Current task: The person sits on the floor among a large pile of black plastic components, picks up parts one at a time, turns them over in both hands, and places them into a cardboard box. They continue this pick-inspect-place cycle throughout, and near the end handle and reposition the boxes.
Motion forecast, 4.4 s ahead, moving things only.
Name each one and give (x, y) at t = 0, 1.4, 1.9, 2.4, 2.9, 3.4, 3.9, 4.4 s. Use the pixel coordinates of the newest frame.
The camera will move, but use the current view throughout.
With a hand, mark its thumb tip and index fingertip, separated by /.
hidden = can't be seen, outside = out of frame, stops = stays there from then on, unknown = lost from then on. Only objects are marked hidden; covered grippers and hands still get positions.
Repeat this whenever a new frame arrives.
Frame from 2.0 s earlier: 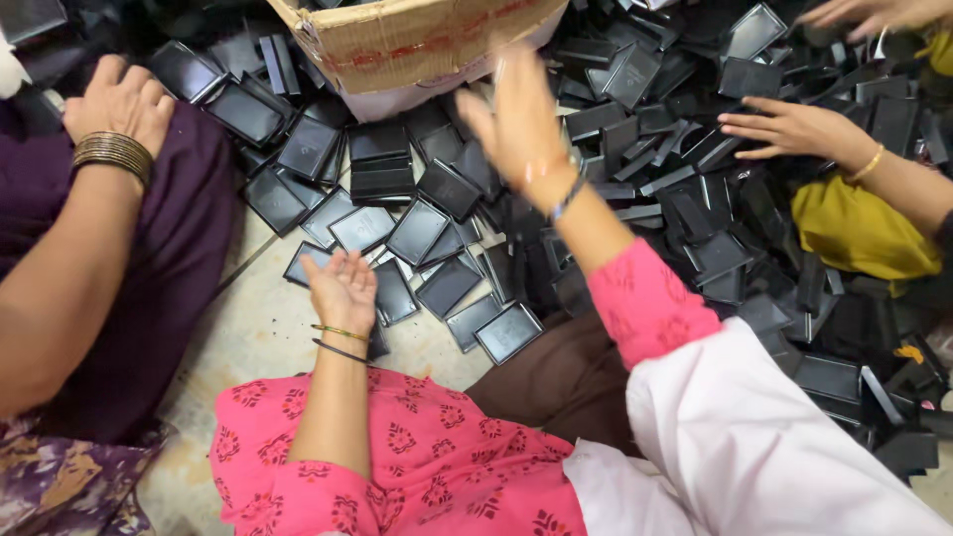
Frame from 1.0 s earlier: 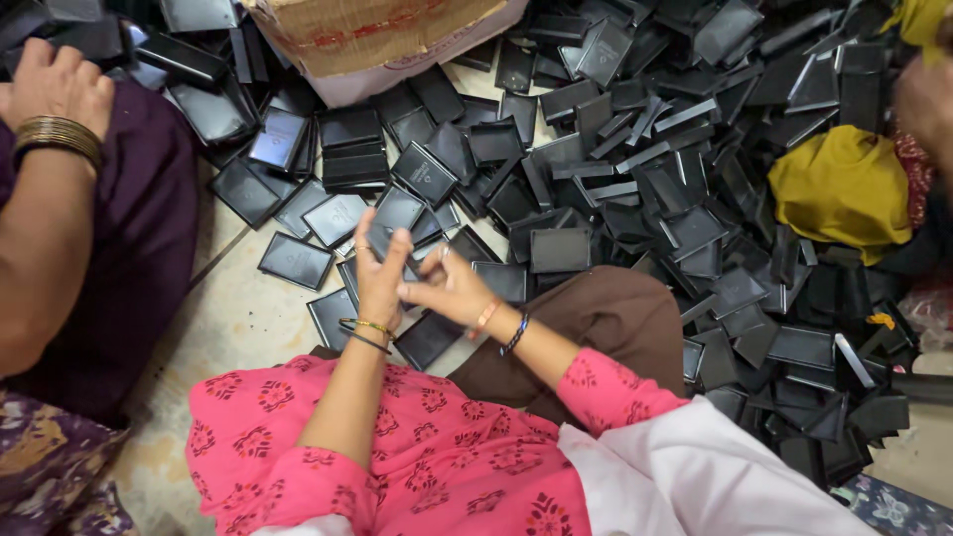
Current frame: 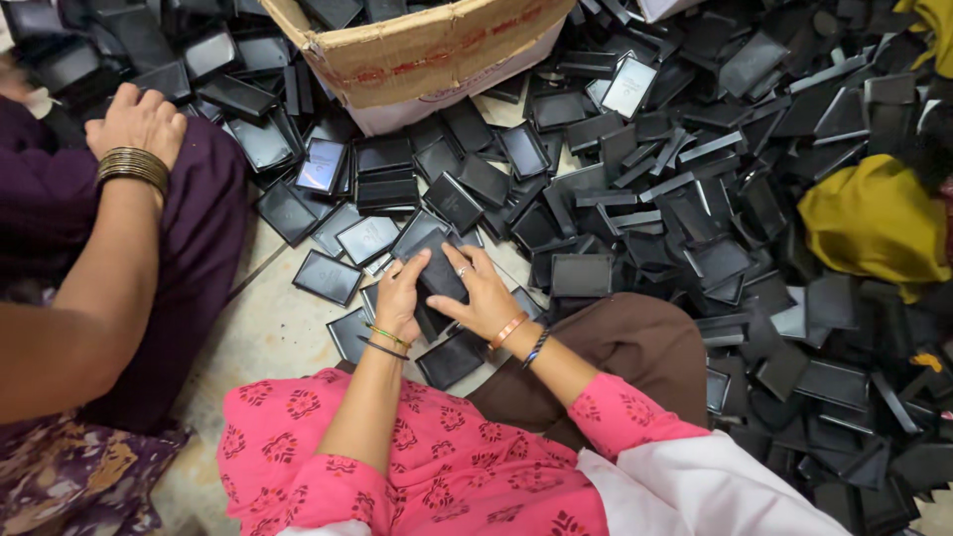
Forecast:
open worn cardboard box: (424, 52) (424, 52) (424, 52) (424, 52) outside outside outside outside
left hand: (419, 249)/(432, 250) (480, 332)/(470, 314) (476, 326)/(465, 327) (566, 294)/(571, 291) (423, 75)/(398, 6) (362, 19)/outside outside (428, 34)/(422, 17)
right hand: (439, 292)/(451, 244) (713, 345)/(711, 340) (630, 477)/(626, 482) (670, 354)/(667, 349) (561, 200)/(573, 168) outside outside outside

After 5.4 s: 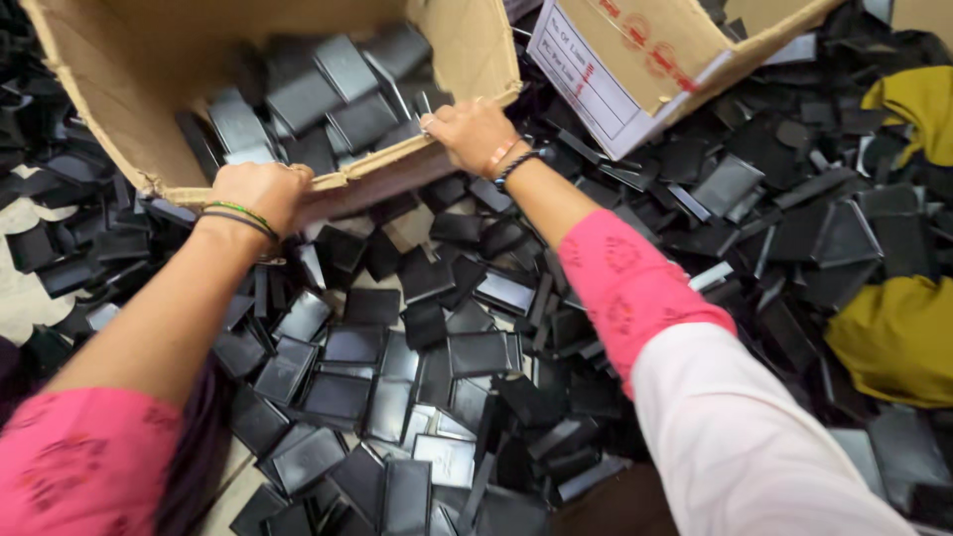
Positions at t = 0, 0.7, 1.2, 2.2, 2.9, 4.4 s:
open worn cardboard box: (290, 89) (415, 196) (413, 180) (423, 212) stops
black plastic case shell: hidden hidden hidden (450, 393) (388, 457) (460, 88)
black plastic insert: hidden hidden hidden (498, 388) (448, 510) hidden
left hand: (293, 201)/(300, 192) (402, 325)/(413, 316) (363, 251)/(362, 217) (498, 417)/(465, 385) (323, 467)/(370, 413) (335, 414)/(338, 403)
right hand: (443, 133)/(427, 127) (543, 279)/(533, 275) (494, 239)/(493, 210) (504, 427)/(490, 400) outside/(442, 488) (446, 230)/(460, 237)

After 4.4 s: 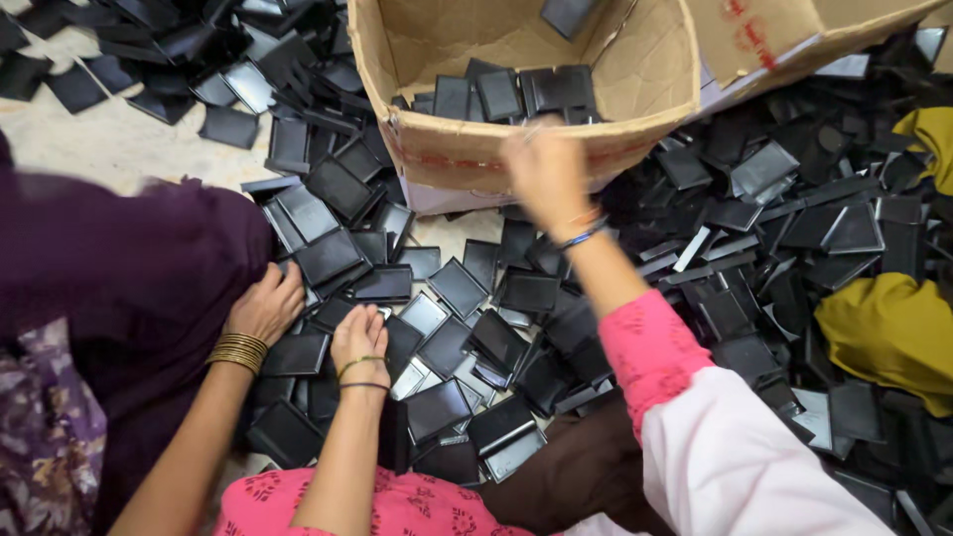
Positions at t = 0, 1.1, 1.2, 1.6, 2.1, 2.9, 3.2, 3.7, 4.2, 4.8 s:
black plastic case shell: hidden (374, 324) (384, 323) (408, 315) (396, 311) (576, 92) stops
black plastic insert: hidden (447, 329) (469, 319) (438, 312) hidden hidden hidden hidden hidden hidden
black plastic case shell: hidden hidden hidden hidden hidden hidden hidden (537, 207) (358, 311) (454, 383)
left hand: (362, 309)/(364, 302) (318, 295)/(361, 284) (330, 296)/(382, 278) (369, 297)/(413, 274) (419, 302)/(401, 274) (385, 300)/(389, 294) (388, 304)/(389, 300) (404, 310)/(407, 305) (347, 291)/(337, 275) (442, 307)/(475, 339)
right hand: (515, 152)/(525, 162) (435, 355)/(444, 308) (449, 325)/(474, 295) (408, 328)/(435, 291) (439, 304)/(434, 284) (532, 144)/(541, 116) (481, 219)/(477, 208) (532, 213)/(530, 205) (440, 300)/(444, 270) (520, 303)/(535, 285)

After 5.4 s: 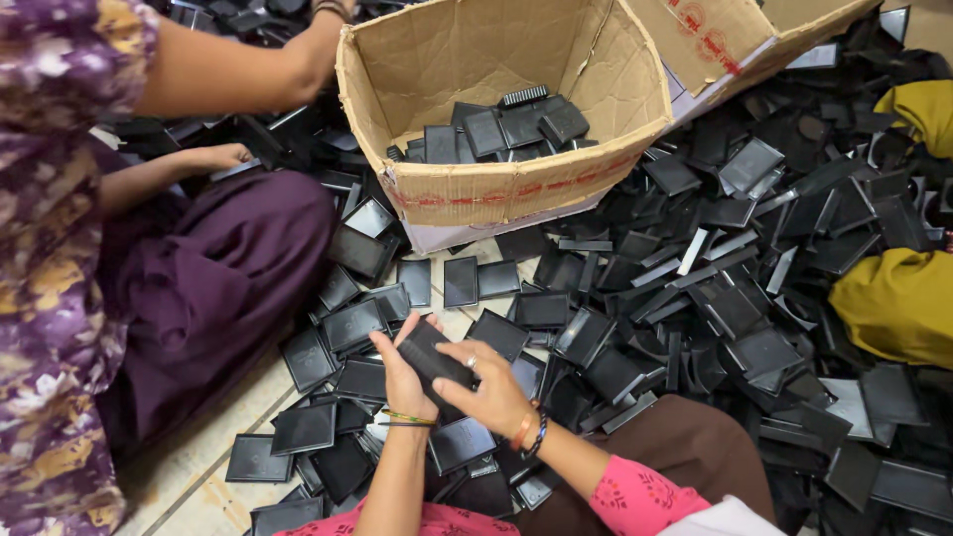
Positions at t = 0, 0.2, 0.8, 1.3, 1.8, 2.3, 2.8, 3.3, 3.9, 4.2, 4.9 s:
black plastic case shell: (435, 357) (436, 374) (462, 203) (492, 104) hidden hidden hidden hidden hidden hidden hidden
black plastic case shell: hidden hidden hidden (497, 297) (404, 380) (372, 383) (377, 453) (378, 416) (374, 415) (409, 427) (461, 445)
black ribbed plastic insert: hidden hidden hidden hidden hidden hidden hidden hidden (550, 368) (543, 357) (485, 403)
left hand: (372, 335)/(419, 313) (362, 342)/(416, 328) (353, 346)/(393, 331) (431, 348)/(431, 345) (338, 338)/(383, 335) (298, 350)/(359, 347) (343, 401)/(362, 405) (337, 366)/(357, 375) (325, 373)/(350, 379) (381, 363)/(408, 381) (389, 400)/(445, 375)
right hand: (443, 382)/(445, 344) (441, 415)/(439, 370) (489, 248)/(503, 221) (503, 327)/(503, 322) (531, 321)/(544, 283) (554, 347)/(561, 319) (510, 377)/(520, 332) outside/(533, 522) (555, 386)/(565, 344) (531, 363)/(551, 332) (493, 438)/(495, 397)

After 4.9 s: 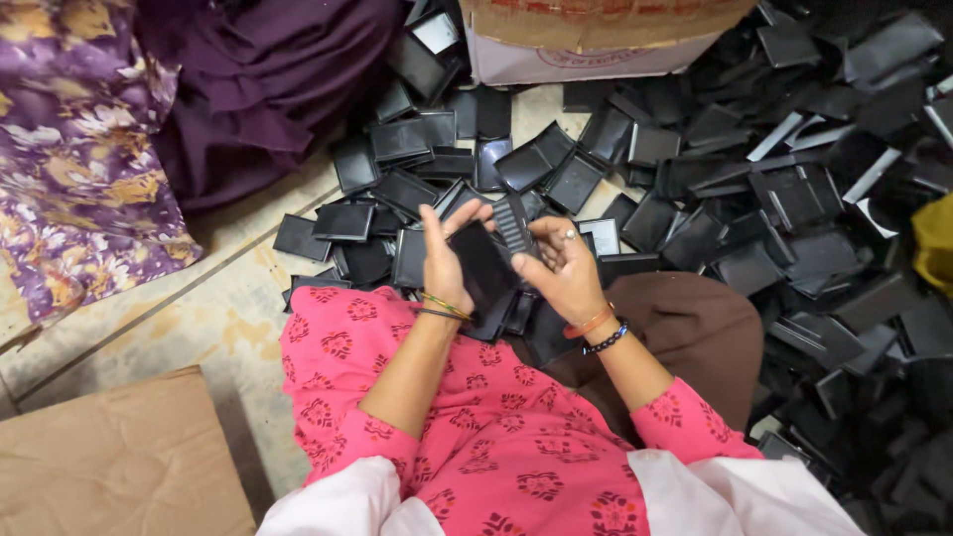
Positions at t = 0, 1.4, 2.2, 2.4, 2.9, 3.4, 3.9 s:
black plastic case shell: hidden hidden (528, 240) (518, 255) (498, 221) (476, 234) (479, 235)
left hand: (425, 212)/(481, 206) (400, 193)/(420, 199) (529, 240)/(528, 219) (521, 227)/(529, 208) (504, 225)/(508, 224) (419, 188)/(469, 195) (441, 190)/(468, 200)
right hand: (514, 261)/(525, 231) (669, 108)/(676, 99) (562, 232)/(567, 234) (528, 245)/(538, 236) (503, 243)/(529, 210) (482, 273)/(491, 233) (497, 261)/(514, 227)

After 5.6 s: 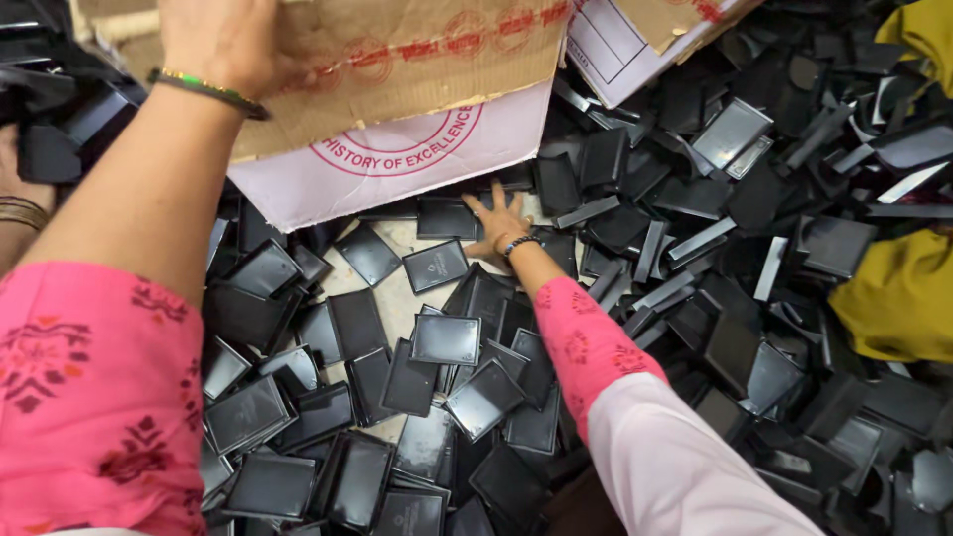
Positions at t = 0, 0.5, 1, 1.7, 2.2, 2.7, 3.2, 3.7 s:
open worn cardboard box: hidden (333, 93) (300, 67) (325, 70) (460, 232) (482, 282) stops
black plastic case shell: hidden hidden hidden hidden (606, 367) outside outside outside
black ribbed plastic insert: hidden hidden hidden hidden hidden hidden (463, 482) (490, 414)
right hand: (464, 255)/(460, 192) (508, 351)/(486, 330) (531, 304)/(516, 268) (555, 307)/(545, 276) (601, 406)/(610, 343) (456, 498)/(460, 484) (502, 492)/(500, 449) (493, 439)/(491, 408)

